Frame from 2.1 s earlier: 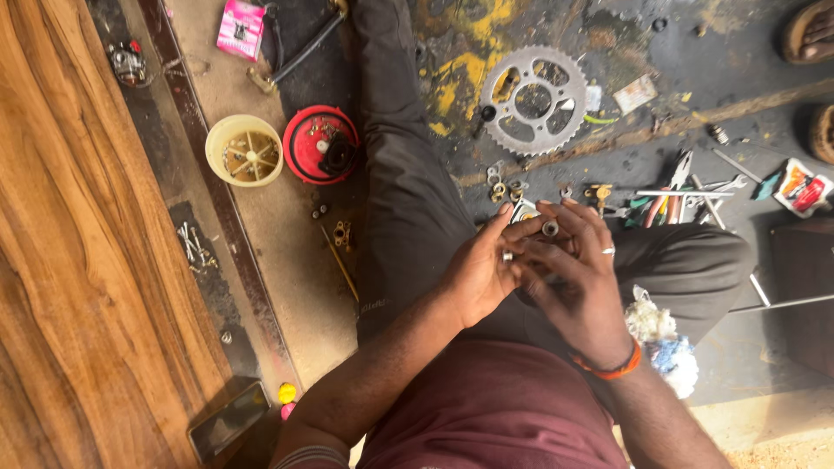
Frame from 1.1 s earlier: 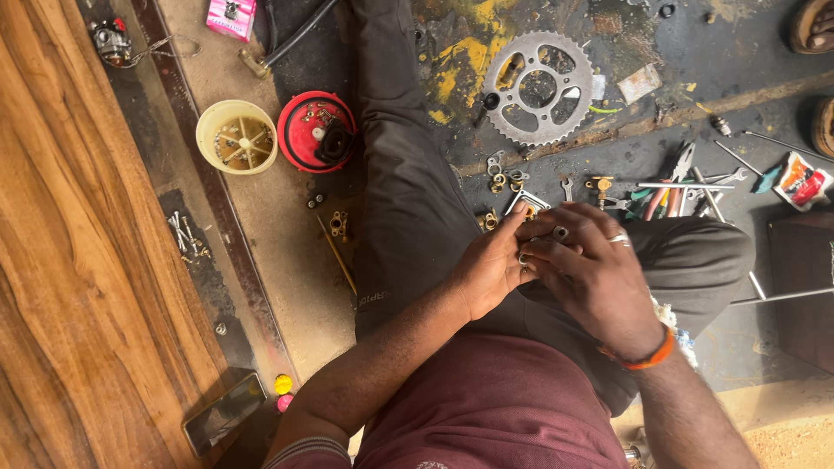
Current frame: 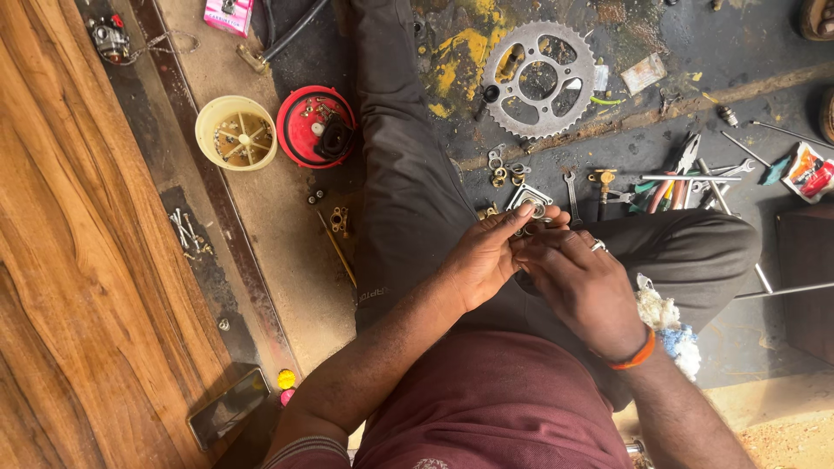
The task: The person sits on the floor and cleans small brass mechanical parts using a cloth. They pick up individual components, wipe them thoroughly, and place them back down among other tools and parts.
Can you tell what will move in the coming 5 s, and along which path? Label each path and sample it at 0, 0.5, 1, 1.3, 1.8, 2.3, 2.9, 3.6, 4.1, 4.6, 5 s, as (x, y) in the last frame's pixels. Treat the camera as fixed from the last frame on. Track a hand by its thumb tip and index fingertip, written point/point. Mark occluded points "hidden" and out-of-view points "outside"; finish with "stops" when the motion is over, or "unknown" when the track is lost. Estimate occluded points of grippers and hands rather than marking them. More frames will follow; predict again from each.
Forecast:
bunch of small metal rings: (536, 214) (544, 233) (541, 235) (542, 233) (533, 222) (543, 219) (547, 222) (548, 222) (553, 225) (535, 222) (520, 231)
left hand: (520, 206)/(550, 212) (534, 219)/(552, 227) (532, 220)/(552, 228) (536, 220)/(560, 229) (523, 200)/(552, 209) (524, 206)/(547, 214) (536, 220)/(557, 226) (537, 228)/(557, 231) (542, 230)/(558, 227) (519, 204)/(544, 208) (518, 208)/(539, 216)
right hand: (529, 273)/(524, 252) (570, 244)/(566, 214) (555, 245)/(549, 203) (557, 242)/(556, 201) (541, 247)/(544, 230) (565, 233)/(559, 222) (558, 228)/(558, 215) (553, 230)/(554, 214) (561, 228)/(557, 220) (556, 236)/(564, 214) (545, 250)/(546, 235)

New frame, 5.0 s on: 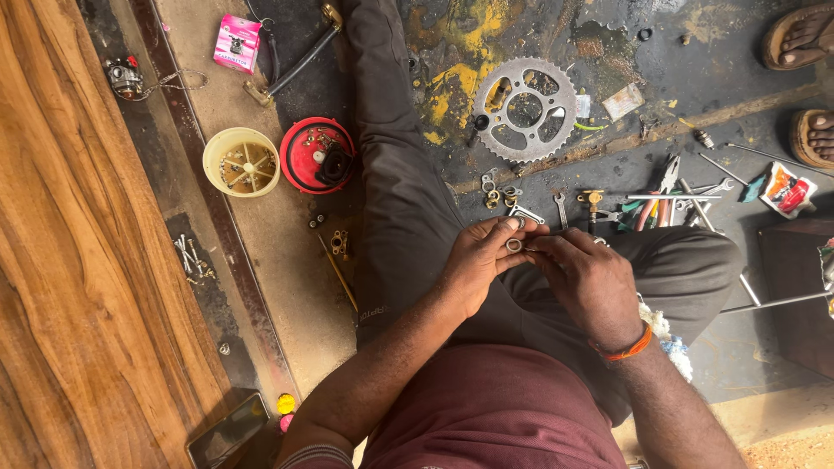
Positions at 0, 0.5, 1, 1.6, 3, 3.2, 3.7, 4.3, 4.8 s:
bunch of small metal rings: (515, 242) (516, 250) (527, 267) (493, 245) (528, 247) (528, 252) (537, 256) (547, 261) hidden
small black rubber seal: hidden hidden hidden hidden (556, 229) (538, 247) (544, 252) (551, 258) (555, 259)
left hand: (513, 219)/(533, 228) (517, 229)/(537, 238) (517, 237)/(535, 244) (494, 222)/(511, 225) (521, 247)/(539, 252) (523, 250)/(542, 253) (524, 244)/(538, 253) (541, 267)/(545, 245) (553, 266)/(547, 248)
right hand: (539, 260)/(539, 244) (537, 249)/(527, 229) (536, 256)/(541, 242) (507, 148)/(514, 125) (568, 241)/(556, 217) (556, 253)/(538, 232) (536, 264)/(540, 240) (561, 271)/(556, 256) (562, 272)/(565, 261)

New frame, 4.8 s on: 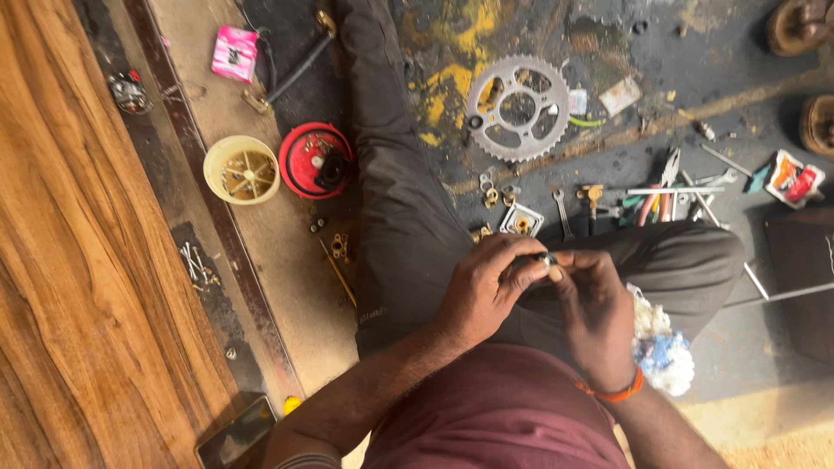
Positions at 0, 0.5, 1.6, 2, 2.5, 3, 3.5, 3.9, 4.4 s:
small black rubber seal: (547, 259) (545, 252) (530, 238) (531, 235) (532, 236) (533, 240) (564, 231) (565, 235) hidden
left hand: (544, 267)/(538, 248) (537, 270)/(551, 239) (525, 245)/(531, 224) (527, 243)/(536, 222) (538, 245)/(540, 221) (526, 246)/(542, 235) (514, 239)/(535, 238) (515, 238)/(536, 239) (515, 243)/(534, 245)
right hand: (555, 272)/(559, 261) (558, 274)/(568, 259) (535, 257)/(539, 240) (541, 250)/(542, 235) (544, 249)/(544, 234) (534, 256)/(538, 234) (561, 245)/(568, 236) (567, 245)/(575, 232) (540, 261)/(542, 246)

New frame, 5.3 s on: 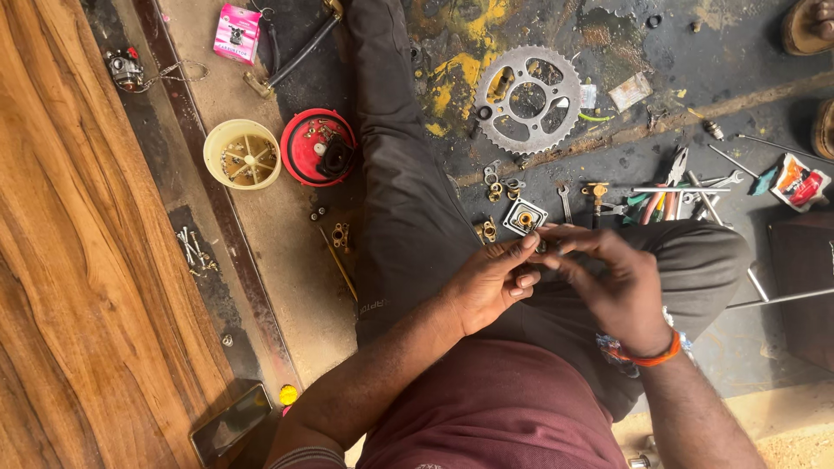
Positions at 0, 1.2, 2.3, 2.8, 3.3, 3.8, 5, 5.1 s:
bunch of small metal rings: (540, 245) (524, 217) (544, 248) (546, 245) (552, 258) (527, 232) (519, 225) (526, 232)
left hand: (526, 240)/(547, 247) (513, 213)/(536, 220) (525, 243)/(550, 248) (528, 238)/(549, 254) (534, 254)/(553, 265) (522, 239)/(534, 230) (515, 234)/(523, 225) (522, 242)/(531, 232)
right hand: (552, 262)/(562, 249) (532, 260)/(534, 239) (543, 260)/(553, 233) (550, 263)/(551, 235) (557, 275)/(557, 242) (598, 208)/(565, 206) (575, 239)/(559, 218) (567, 238)/(561, 219)

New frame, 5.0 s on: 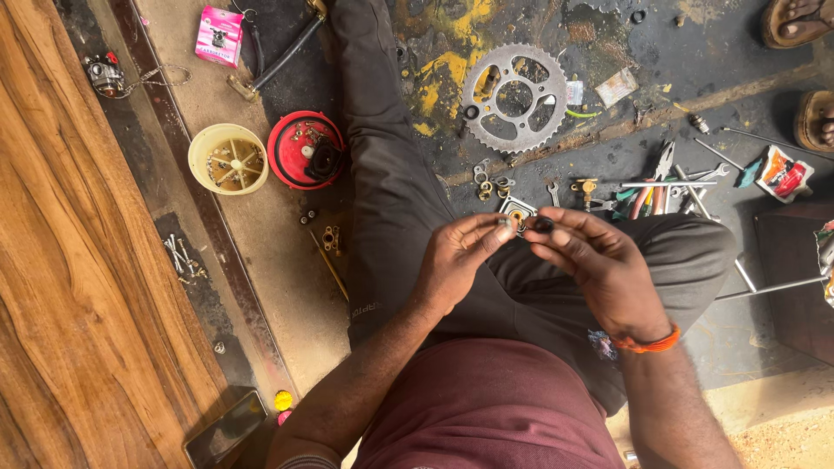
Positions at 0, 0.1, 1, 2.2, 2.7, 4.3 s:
bunch of small metal rings: (508, 223) (515, 229) (531, 256) hidden hidden hidden
small black rubber seal: (542, 225) (546, 225) (535, 254) (537, 268) (533, 254) hidden
left hand: (504, 232)/(512, 222) (511, 240)/(520, 229) (524, 269)/(522, 241) (544, 283)/(531, 259) (533, 266)/(535, 252) (505, 240)/(521, 233)
right hand: (563, 235)/(547, 214) (556, 234)/(549, 215) (546, 268)/(542, 250) (556, 277)/(560, 254) (546, 270)/(552, 245) (506, 256)/(509, 233)

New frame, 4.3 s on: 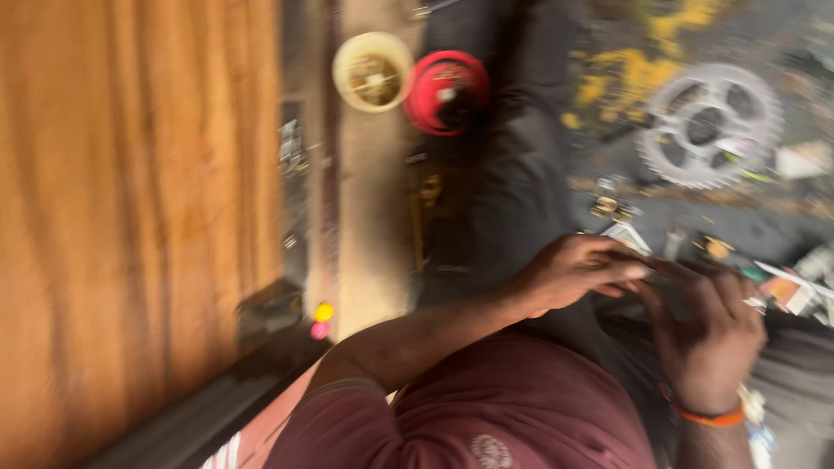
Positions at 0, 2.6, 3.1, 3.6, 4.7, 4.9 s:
small silver metal cap: (289, 242) (266, 253) (280, 250) hidden (774, 277) (767, 278)
left hand: (637, 267)/(650, 267) (272, 235)/(277, 234) (304, 239)/(294, 238) (295, 222)/(295, 225) (693, 256)/(704, 270) (689, 258)/(699, 271)

